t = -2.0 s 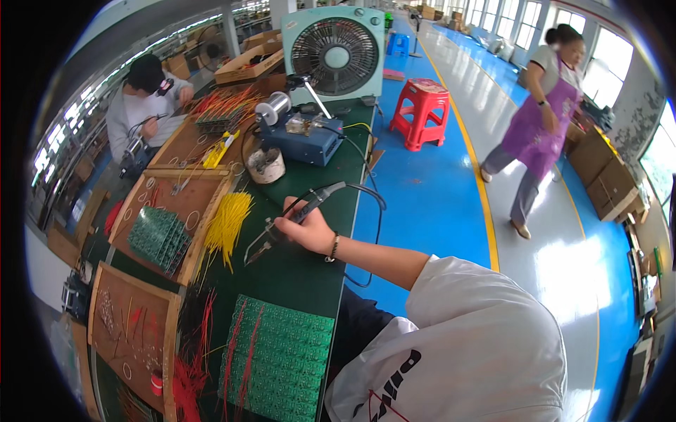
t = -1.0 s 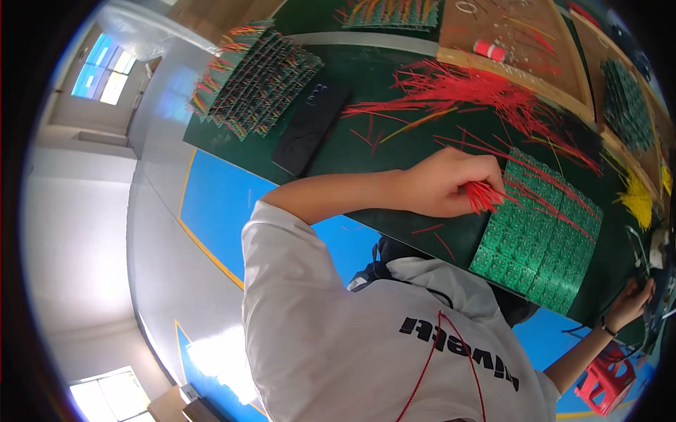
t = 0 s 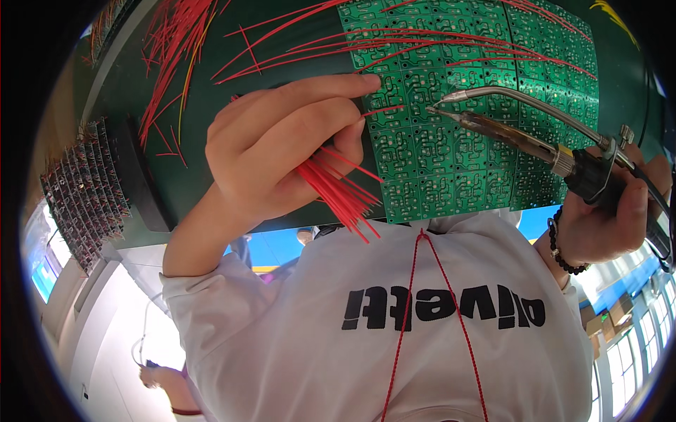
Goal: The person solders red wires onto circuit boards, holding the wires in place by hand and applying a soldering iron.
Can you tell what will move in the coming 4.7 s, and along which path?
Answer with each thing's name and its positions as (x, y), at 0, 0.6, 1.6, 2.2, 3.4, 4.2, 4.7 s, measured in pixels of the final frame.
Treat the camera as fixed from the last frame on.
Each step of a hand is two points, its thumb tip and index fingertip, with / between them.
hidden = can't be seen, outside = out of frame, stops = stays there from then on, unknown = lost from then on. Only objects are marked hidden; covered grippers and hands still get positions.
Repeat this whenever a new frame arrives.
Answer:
soldering iron with solder feed tube: (579, 169) (562, 147) (555, 147) (608, 162) (590, 156) stops
bundle of red wires: (330, 188) (347, 181) (347, 181) (275, 175) (403, 150) (399, 149) (399, 147)
single red wire: (382, 110) (392, 102) (391, 103) (362, 102) hidden hidden hidden
left hand: (340, 113)/(339, 109) (346, 108)/(346, 103) (349, 107)/(347, 100) (316, 88)/(328, 75) (413, 100)/(410, 87) stops
right hand: (618, 170)/(614, 171) (613, 143)/(592, 151) (606, 139)/(605, 151) (643, 176)/(648, 167) (638, 158)/(628, 162) (633, 152)/(632, 162) (639, 160)/(633, 163)

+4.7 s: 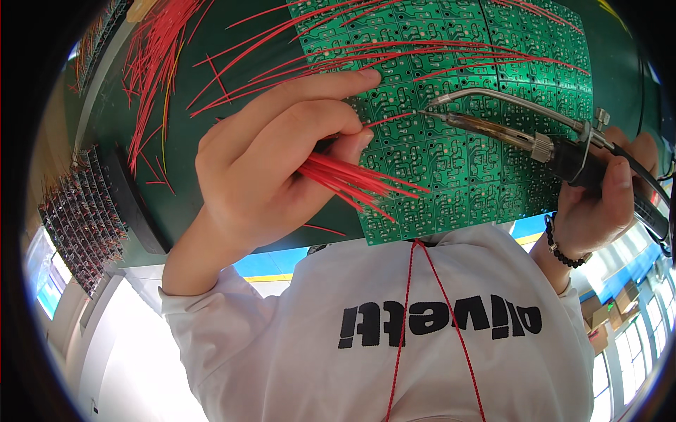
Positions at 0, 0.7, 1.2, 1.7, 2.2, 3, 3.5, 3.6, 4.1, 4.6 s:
soldering iron with solder feed tube: (560, 155) (588, 163) (587, 161) (572, 156) (568, 153) (576, 159) (586, 164) (592, 167) (586, 173) (586, 171)
bundle of red wires: (338, 176) (72, 293) (357, 185) (347, 177) (346, 175) (344, 174) (218, 176) (119, 174) (190, 332) (375, 214)
single red wire: (389, 119) (329, 114) hidden hidden hidden hidden hidden hidden hidden hidden
single red wire: hidden hidden (454, 113) (422, 103) (419, 106) (415, 109) (395, 111) (395, 111) (395, 111) hidden
left hand: (350, 122)/(343, 114) (68, 280)/(50, 241) (390, 115)/(396, 98) (373, 108)/(370, 102) (368, 108)/(366, 102) (370, 111)/(368, 105) (268, 93)/(299, 56) (126, 137)/(195, 58) (244, 319)/(186, 224) (413, 141)/(423, 123)
right hand: (619, 160)/(614, 162) (635, 167)/(612, 161) (636, 168)/(630, 167) (625, 155)/(613, 159) (620, 154)/(616, 156) (605, 154)/(600, 151) (617, 168)/(612, 159) (618, 167)/(615, 162) (634, 176)/(625, 185) (632, 174)/(625, 176)

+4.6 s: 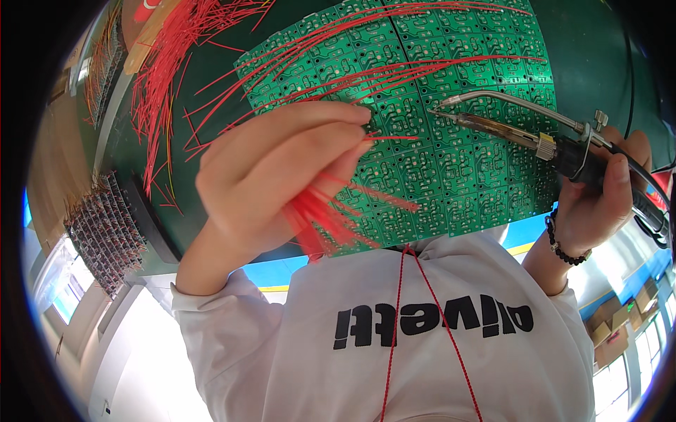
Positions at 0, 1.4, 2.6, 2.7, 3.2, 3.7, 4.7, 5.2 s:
soldering iron with solder feed tube: (562, 154) (550, 156) (588, 147) (597, 151) (598, 154) (589, 151) (579, 160) (583, 156)
bundle of red wires: (315, 211) (330, 210) (158, 200) (96, 233) (254, 264) (371, 187) (397, 198) (391, 196)
single red wire: (389, 138) (384, 127) (337, 146) (337, 146) hidden hidden hidden hidden
single red wire: hidden hidden hidden hidden (450, 170) (425, 120) (442, 131) (439, 131)
left hand: (351, 145)/(349, 127) (346, 130)/(352, 126) (165, 153)/(204, 83) (88, 190)/(122, 111) (377, 167)/(354, 141) (377, 120)/(373, 125) (397, 130)/(382, 135) (399, 133)/(377, 133)
right hand: (616, 148)/(612, 155) (600, 135)/(604, 154) (637, 152)/(619, 152) (643, 151)/(627, 149) (641, 151)/(627, 161) (630, 144)/(620, 158) (621, 147)/(617, 160) (617, 151)/(616, 143)

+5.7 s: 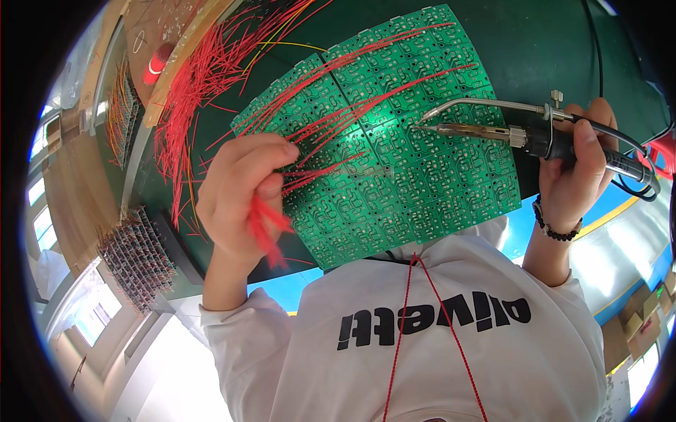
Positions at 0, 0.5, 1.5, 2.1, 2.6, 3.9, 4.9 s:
soldering iron with solder feed tube: (534, 141) (524, 130) (546, 137) (545, 139) (545, 139) (533, 136) (565, 128)
bundle of red wires: (264, 224) (294, 234) (344, 215) (345, 213) hidden (221, 203) (162, 173)
single red wire: hidden (350, 216) (377, 150) (374, 150) hidden (341, 153) (341, 153)
left hand: (304, 172)/(289, 145) (333, 206)/(317, 184) (347, 157)/(331, 159) (348, 156)/(332, 157) unknown
right hand: (584, 119)/(572, 134) (573, 115)/(572, 114) (585, 118)/(571, 118) (575, 125)/(569, 120) (569, 130)/(572, 121) (572, 122)/(567, 109) (599, 122)/(587, 102)

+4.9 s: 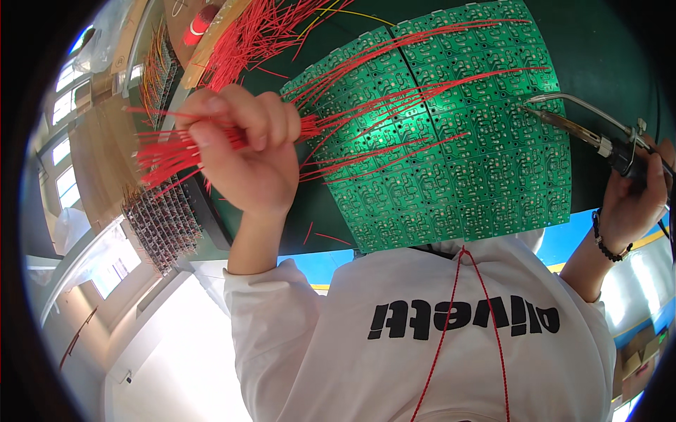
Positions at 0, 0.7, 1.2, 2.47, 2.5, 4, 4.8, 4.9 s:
soldering iron with solder feed tube: (618, 156) (615, 150) (613, 160) (610, 170) (609, 170) (615, 158) (613, 167) (612, 165)
bundle of red wires: (195, 146) (164, 170) (447, 192) (460, 195) (460, 194) (258, 140) (447, 171) (448, 170)
single red wire: hidden hidden (485, 137) (486, 130) (485, 130) (432, 141) hidden hidden
left hand: (186, 129)/(218, 108) (158, 165)/(200, 108) (454, 135)/(452, 133) (452, 132)/(446, 128) (452, 132)/(446, 128) (319, 90)/(319, 76) (441, 125)/(446, 119) (439, 125)/(446, 118)
right hand: (650, 159)/(642, 136) (641, 152)/(638, 148) (651, 160)/(640, 157) (641, 162)/(645, 154) (636, 161)/(643, 152) (655, 164)/(642, 154) (648, 169)/(638, 152) (647, 167)/(635, 151)

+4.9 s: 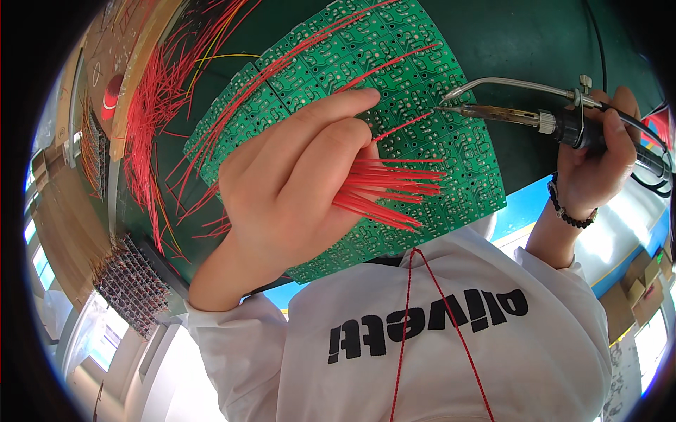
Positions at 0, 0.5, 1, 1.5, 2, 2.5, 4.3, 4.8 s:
soldering iron with solder feed tube: (564, 127) (562, 125) (565, 127) (581, 126) (560, 121) (577, 114) (577, 129) (573, 131)
bundle of red wires: (368, 187) (367, 185) (369, 185) (371, 185) (347, 184) (108, 234) (379, 189) (410, 186)
single red wire: (401, 127) (401, 125) (402, 125) (403, 125) (391, 130) (374, 148) hidden hidden
right hand: (607, 119)/(589, 105) (595, 122)/(588, 107) (609, 115)/(585, 109) (621, 115)/(602, 113) (605, 118)/(600, 99) (606, 113)/(630, 110) (606, 127)/(618, 116) (616, 117)/(614, 138)

